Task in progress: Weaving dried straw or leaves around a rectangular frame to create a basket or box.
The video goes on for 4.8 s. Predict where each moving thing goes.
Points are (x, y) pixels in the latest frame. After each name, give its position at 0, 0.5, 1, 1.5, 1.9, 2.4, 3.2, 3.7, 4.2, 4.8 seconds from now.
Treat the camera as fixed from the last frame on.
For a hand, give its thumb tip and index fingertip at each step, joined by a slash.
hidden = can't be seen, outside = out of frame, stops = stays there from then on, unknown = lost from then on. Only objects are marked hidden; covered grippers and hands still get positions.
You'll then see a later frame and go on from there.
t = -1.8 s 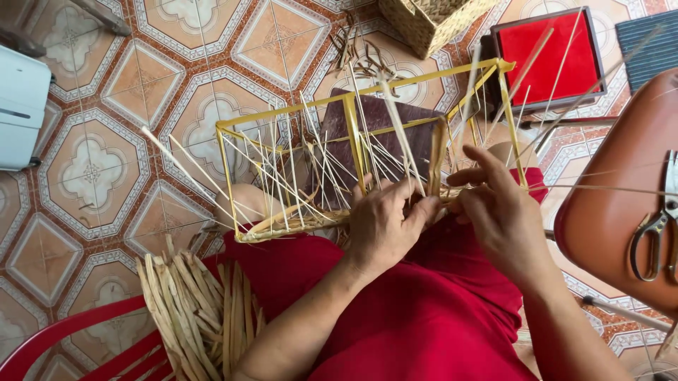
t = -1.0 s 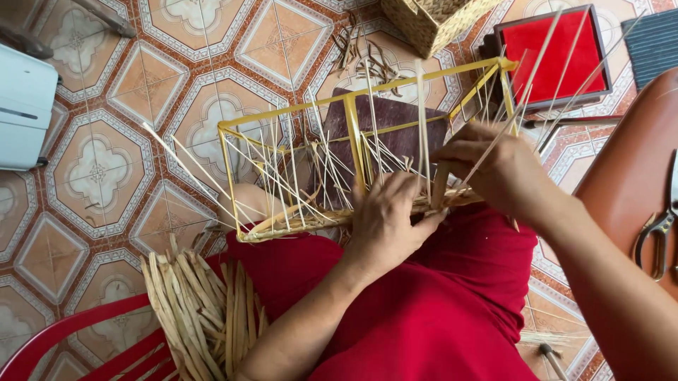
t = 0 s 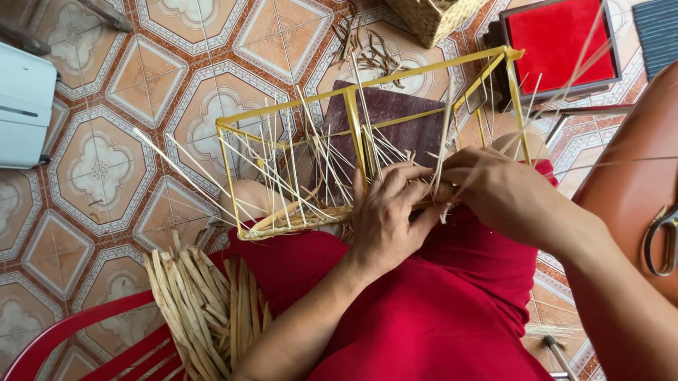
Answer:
short dried straw strip: (443, 194) (453, 219) (477, 210) (459, 209) (449, 207) (438, 161) (440, 200) (442, 203) stops
left hand: (446, 210)/(430, 193) (439, 199)/(418, 193) (420, 244)/(415, 233) (451, 204)/(444, 195) (449, 216)/(437, 210) (438, 188)/(425, 186) (436, 220)/(431, 193) (441, 227)/(427, 201) (437, 226)/(428, 204) (436, 211)/(426, 212)
right hand: (457, 193)/(445, 187) (477, 229)/(473, 248) (531, 218)/(520, 239) (539, 189)/(544, 169) (521, 216)/(509, 205) (522, 196)/(511, 174) (460, 179)/(452, 164) (450, 201)/(441, 190) (452, 212)/(447, 200) (453, 232)/(437, 241)

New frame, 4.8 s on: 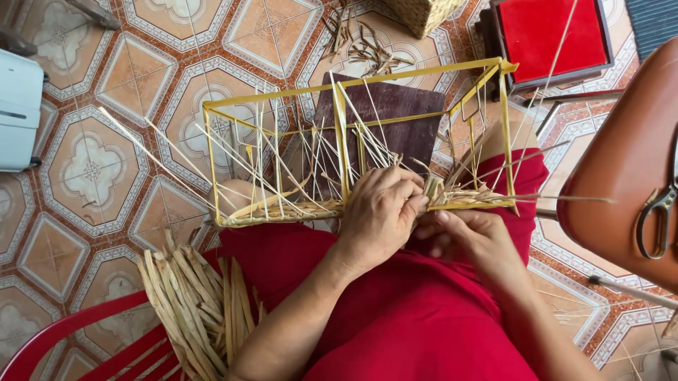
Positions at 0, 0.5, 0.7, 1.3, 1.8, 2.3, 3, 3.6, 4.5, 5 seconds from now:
short dried straw strip: (432, 196) (447, 235) (441, 233) (436, 176) (437, 194) (436, 198) (445, 214) (443, 217) (453, 183) (455, 192)
left hand: (426, 197)/(416, 199) (433, 203)/(431, 198) (434, 221)/(432, 205) (437, 191)/(421, 192) (442, 217)/(426, 193) (435, 214)/(423, 188) (440, 206)/(425, 200) (444, 218)/(442, 205) (452, 198)/(436, 208) (455, 203)/(443, 206)
right hand: (444, 220)/(429, 229) (467, 264)/(465, 286) (453, 256)/(451, 281) (464, 178)/(445, 161) (451, 201)/(435, 176) (440, 200)/(441, 187) (456, 227)/(450, 222) (455, 227)/(444, 232) (462, 228)/(462, 207) (465, 194)/(470, 181)

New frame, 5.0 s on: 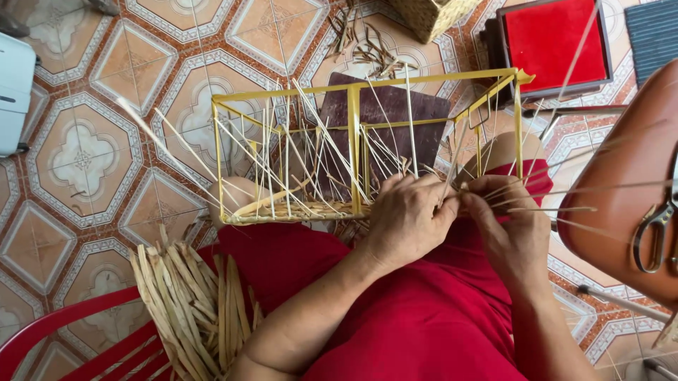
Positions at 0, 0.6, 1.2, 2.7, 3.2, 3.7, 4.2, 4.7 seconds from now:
yellow wire basket frame with partial weaving: (367, 150) (367, 145) (361, 134) hidden hidden (391, 264) (385, 184) (326, 152)
short dried straw strip: (460, 193) (467, 193) (472, 175) hidden hidden hidden (514, 226) (463, 210)
long dried straw strip: hidden hidden hidden hidden hidden hidden (399, 284) (401, 271)
left hand: (459, 204)/(446, 206) (459, 243)/(459, 222) (350, 284)/(355, 276) unknown
right hand: (469, 194)/(475, 182) (492, 177)/(500, 176) (507, 159)/(515, 160) unknown

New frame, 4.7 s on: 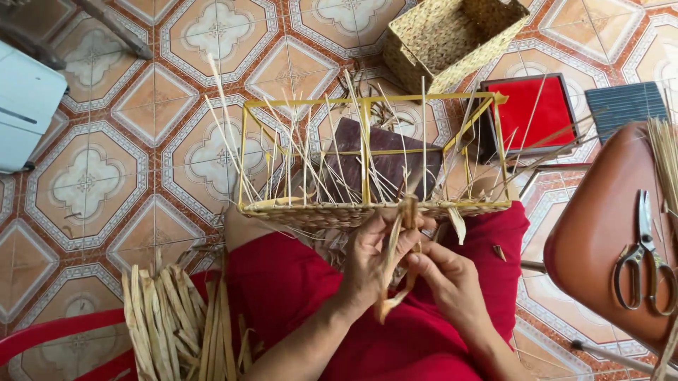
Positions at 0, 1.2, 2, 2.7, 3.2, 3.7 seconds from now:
long dried straw strip: (394, 259) (355, 218) (408, 220) (402, 226) (290, 210) (268, 207)
metal scissors: (644, 252) (623, 212) (433, 257) (428, 260) (494, 261) (427, 269)
left hand: (413, 236)/(415, 226) (299, 167)/(304, 159) (400, 218)/(396, 211) (397, 226)/(394, 226) (186, 179)/(183, 176) (146, 189)/(157, 192)
right hand: (418, 261)/(409, 248) (621, 241)/(642, 235) (426, 277)/(432, 228) (429, 286)/(427, 241) (513, 305)/(468, 249) (452, 300)/(419, 270)

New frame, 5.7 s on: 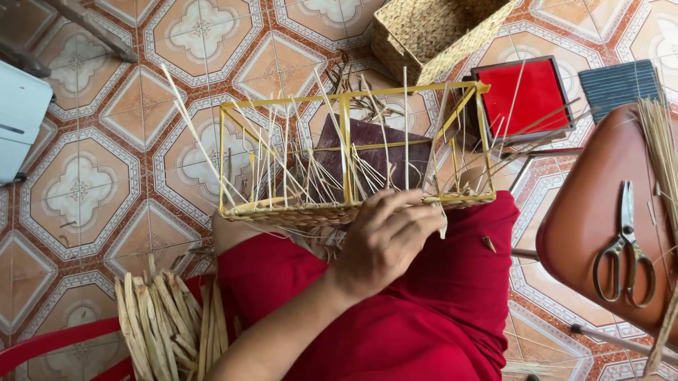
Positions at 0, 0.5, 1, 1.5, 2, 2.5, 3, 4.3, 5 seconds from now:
long dried straw strip: (436, 205) (467, 219) (463, 201) (496, 222) (490, 214) (551, 87) hidden (446, 160) (442, 185)
left hand: (435, 232)/(439, 221) (428, 201)/(431, 193) (430, 213)/(426, 201) (430, 209)/(427, 201) (428, 198)/(420, 193) (432, 198)/(427, 198) (437, 200)/(429, 203) (441, 216)/(433, 195) (431, 204)/(426, 206)

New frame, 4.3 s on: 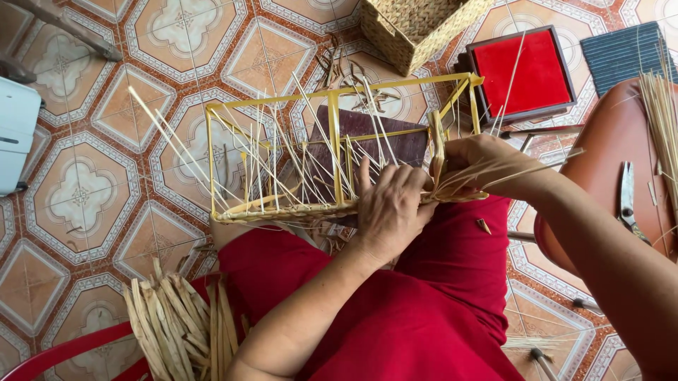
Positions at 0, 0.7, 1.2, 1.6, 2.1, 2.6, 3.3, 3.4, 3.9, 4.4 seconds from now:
long dried straw strip: (438, 146) (435, 173) (433, 247) (464, 300) (476, 288) (461, 146) (466, 97) (472, 98) (448, 154) (452, 165)
left hand: (435, 205)/(425, 184) (423, 193)/(420, 196) (426, 191)/(415, 197) (428, 192)/(416, 197) (434, 189)/(428, 185) (438, 191)/(422, 179) (438, 205)/(424, 169) (437, 212)/(428, 184) (435, 208)/(423, 186) (438, 197)/(425, 191)
right hand: (441, 183)/(440, 179) (530, 154)/(518, 154) (452, 277)/(450, 267) (440, 237)/(429, 225) (448, 257)/(443, 240) (499, 155)/(495, 134) (455, 94)/(447, 90) (467, 78)/(467, 67) (456, 154)/(450, 153) (463, 196)/(455, 190)

